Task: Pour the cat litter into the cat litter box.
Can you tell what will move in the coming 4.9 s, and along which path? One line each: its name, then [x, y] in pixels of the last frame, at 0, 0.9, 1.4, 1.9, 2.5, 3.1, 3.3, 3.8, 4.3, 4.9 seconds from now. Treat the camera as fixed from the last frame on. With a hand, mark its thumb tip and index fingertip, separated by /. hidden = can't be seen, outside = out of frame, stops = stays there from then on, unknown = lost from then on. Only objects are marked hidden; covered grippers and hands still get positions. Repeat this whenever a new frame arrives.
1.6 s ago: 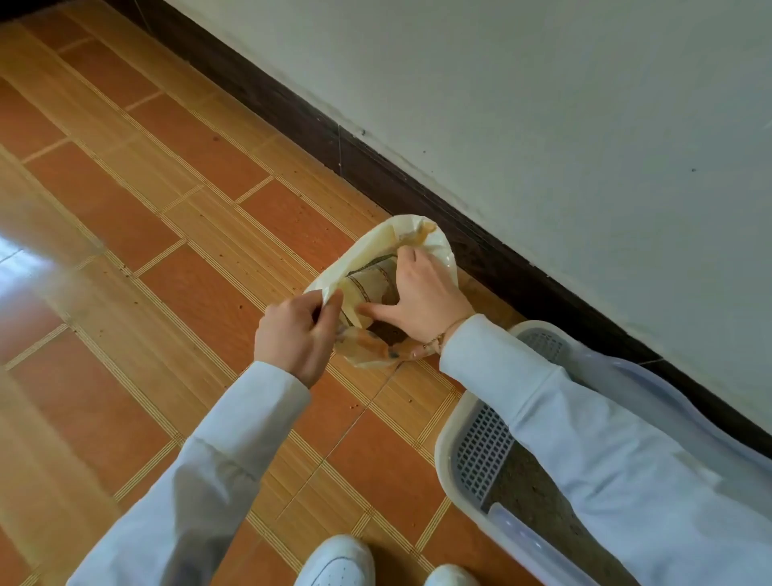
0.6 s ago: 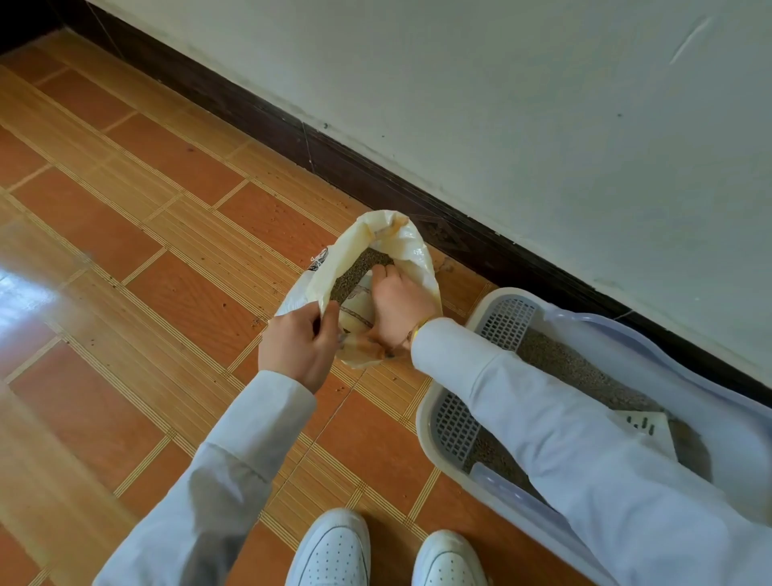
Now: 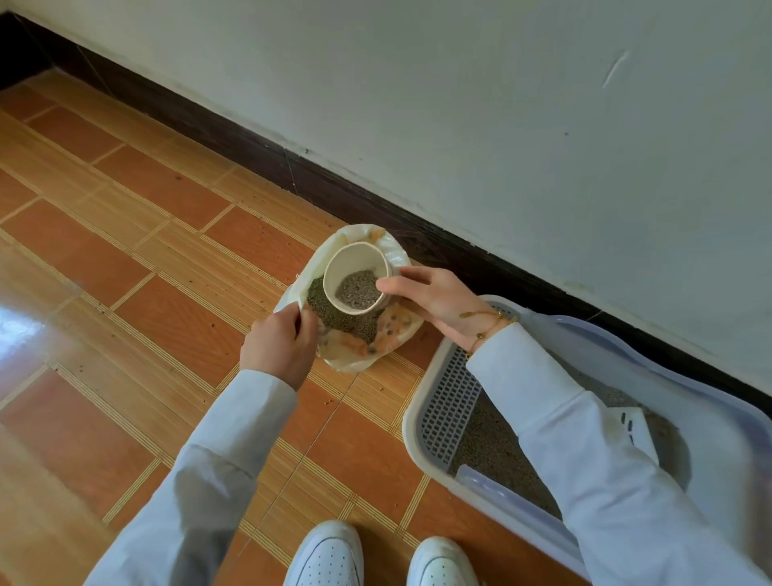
pale yellow plastic bag of cat litter: [351, 300] [394, 316] [399, 321] [395, 317] [379, 308] [375, 298] [376, 299] [382, 313] [381, 312] [396, 323]
patterned paper cup: [359, 278] [563, 374] [590, 373] [608, 357] [400, 297] [371, 312] [365, 311] [384, 318] [430, 303] [581, 395]
left hand: [306, 304]/[300, 341] [377, 350]/[368, 382] [377, 349]/[370, 384] [372, 346]/[361, 374] [359, 345]/[350, 379] [355, 334]/[343, 370] [354, 336]/[341, 373] [363, 351]/[352, 386] [360, 342]/[351, 376] [371, 354]/[363, 384]
right hand: [375, 287]/[377, 282] [556, 393]/[585, 352] [566, 405]/[623, 343] [597, 390]/[651, 322] [394, 335]/[420, 256] [388, 320]/[368, 264] [381, 317]/[372, 269] [366, 319]/[391, 294] [446, 299]/[440, 302] [567, 402]/[616, 362]

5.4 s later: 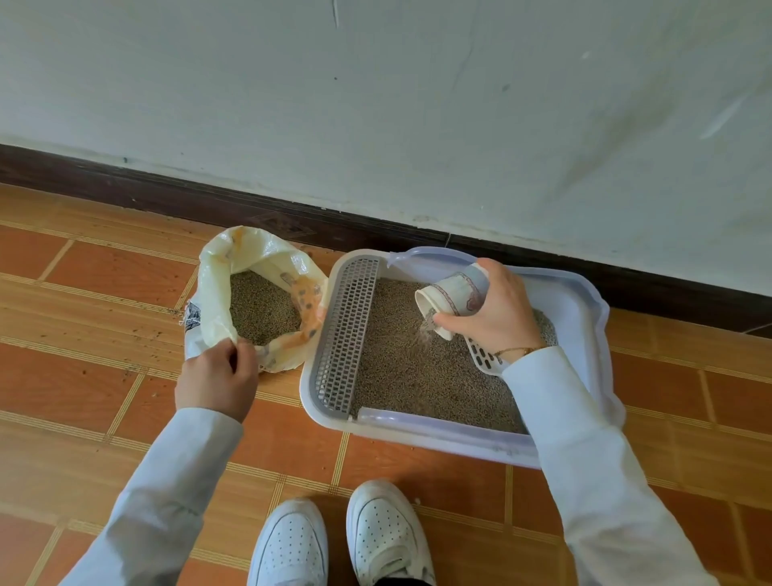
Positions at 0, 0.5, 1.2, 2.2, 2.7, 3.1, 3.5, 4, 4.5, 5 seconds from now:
pale yellow plastic bag of cat litter: [256, 301] [252, 298] [218, 290] [234, 297] [238, 298] [244, 299] stops
patterned paper cup: [452, 298] [409, 264] [236, 276] [239, 298] [256, 273] [341, 275] [422, 302] [448, 309] [480, 289] [410, 251]
left hand: [239, 341]/[241, 368] [225, 335]/[233, 365] [209, 325]/[211, 358] [218, 332]/[222, 366] [220, 327]/[227, 358] [224, 331]/[234, 358] [231, 335]/[236, 364] [230, 334]/[235, 365] [231, 334]/[235, 365] [222, 335]/[229, 368]
right hand: [438, 317]/[476, 260] [388, 292]/[440, 225] [236, 309]/[254, 234] [230, 310]/[257, 265] [263, 267]/[279, 259] [351, 279]/[360, 261] [412, 317]/[441, 261] [437, 326]/[462, 269] [465, 321]/[495, 250] [395, 277]/[433, 206]

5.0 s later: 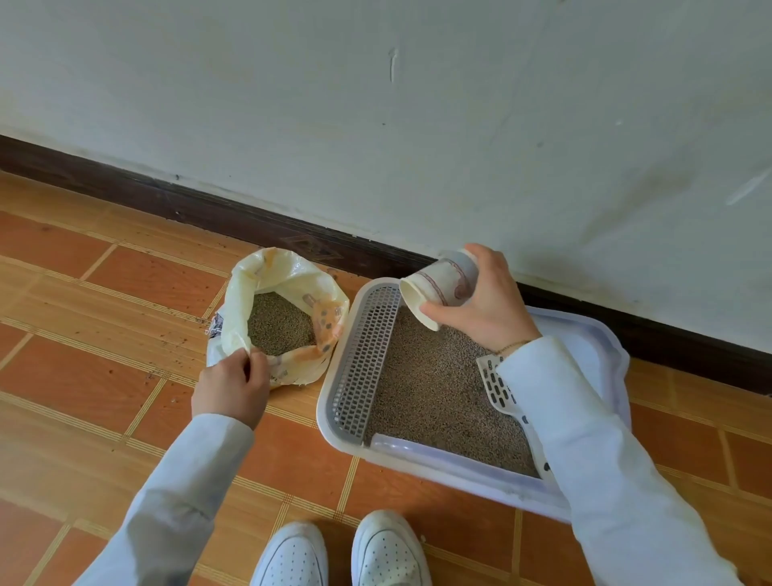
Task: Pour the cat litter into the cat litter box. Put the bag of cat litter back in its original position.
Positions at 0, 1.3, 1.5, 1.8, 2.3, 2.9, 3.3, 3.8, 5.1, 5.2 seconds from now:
pale yellow plastic bag of cat litter: [279, 319] [257, 314] [256, 314] [249, 316] [251, 320] [214, 317] [102, 263] hidden hidden hidden
patterned paper cup: [439, 286] [257, 327] [259, 325] [253, 319] [253, 319] [221, 315] [109, 258] hidden hidden hidden
left hand: [250, 350]/[253, 382] [227, 357]/[226, 390] [229, 357]/[224, 392] [220, 355]/[220, 390] [190, 358]/[202, 391] [141, 339]/[153, 374] outside unknown
right hand: [421, 310]/[461, 245] [252, 323]/[266, 280] [271, 307]/[268, 287] [272, 286]/[275, 272] [284, 275]/[295, 277] [265, 269]/[268, 269] [209, 218]/[212, 212] unknown

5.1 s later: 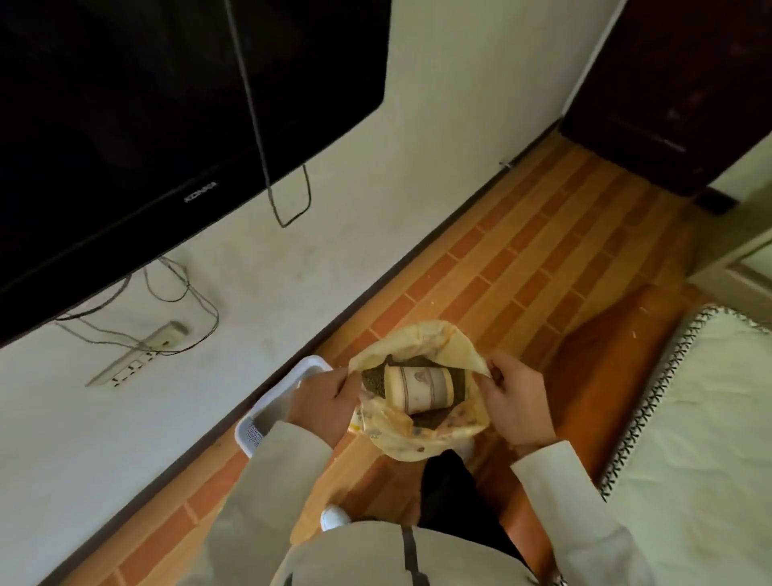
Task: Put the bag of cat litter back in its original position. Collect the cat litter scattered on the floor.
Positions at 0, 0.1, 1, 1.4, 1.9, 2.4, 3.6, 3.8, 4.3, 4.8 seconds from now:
pale yellow plastic bag of cat litter: [419, 391] [463, 372] [681, 203] [710, 124] [716, 76] [685, 45] [552, 130] [535, 153] [514, 182] [526, 174]
patterned paper cup: [419, 388] [465, 368] [686, 202] [713, 122] [720, 74] [688, 43] [554, 127] [537, 150] [515, 180] [526, 172]
left hand: [352, 369]/[351, 403] [400, 345]/[404, 373] [641, 171]/[632, 190] [663, 110]/[670, 115] [672, 68]/[682, 74] [648, 48]/[662, 49] [539, 137]/[543, 143] [523, 159]/[528, 165] [503, 187]/[507, 194] [511, 175]/[506, 180]
right hand: [480, 370]/[481, 379] [521, 358]/[521, 364] [727, 210]/[748, 207] [747, 128]/[759, 123] [743, 73]/[753, 73] [699, 42]/[710, 38] [561, 123]/[562, 122] [543, 147]/[543, 147] [522, 177]/[523, 178] [526, 164]/[522, 166]

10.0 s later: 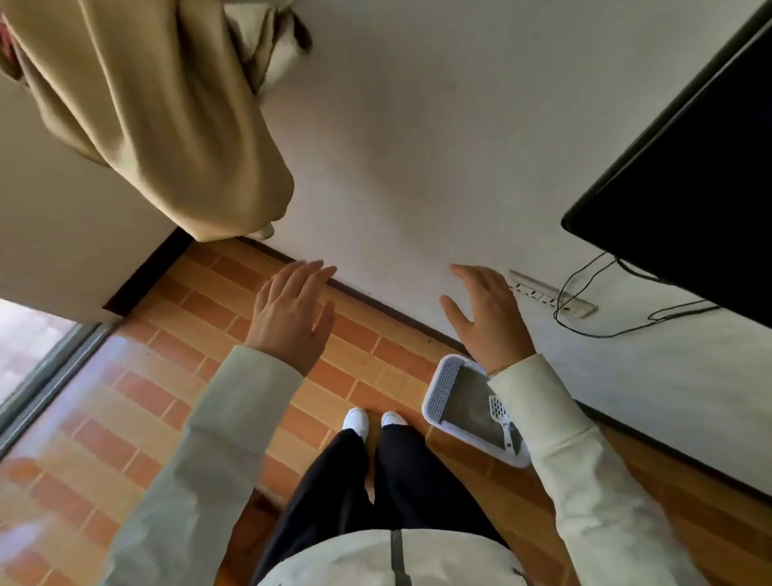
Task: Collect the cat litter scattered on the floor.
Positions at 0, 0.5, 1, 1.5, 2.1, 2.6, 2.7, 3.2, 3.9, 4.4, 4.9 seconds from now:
left hand: [328, 303]/[329, 267] [347, 323]/[350, 302] [359, 336]/[363, 322] [366, 336]/[368, 325] [372, 338]/[376, 329] [376, 345]/[378, 336] [371, 344]/[373, 336] [369, 356]/[380, 352] [337, 353]/[345, 345] [349, 356]/[359, 349] [353, 348]/[363, 342]
right hand: [446, 297]/[453, 268] [427, 328]/[435, 314] [414, 346]/[420, 341] [408, 352]/[415, 347] [403, 360]/[417, 355] [402, 366]/[411, 368] [403, 367]/[408, 369] [371, 364]/[374, 366] [364, 354]/[370, 351] [351, 358]/[354, 361] [383, 337]/[388, 336]

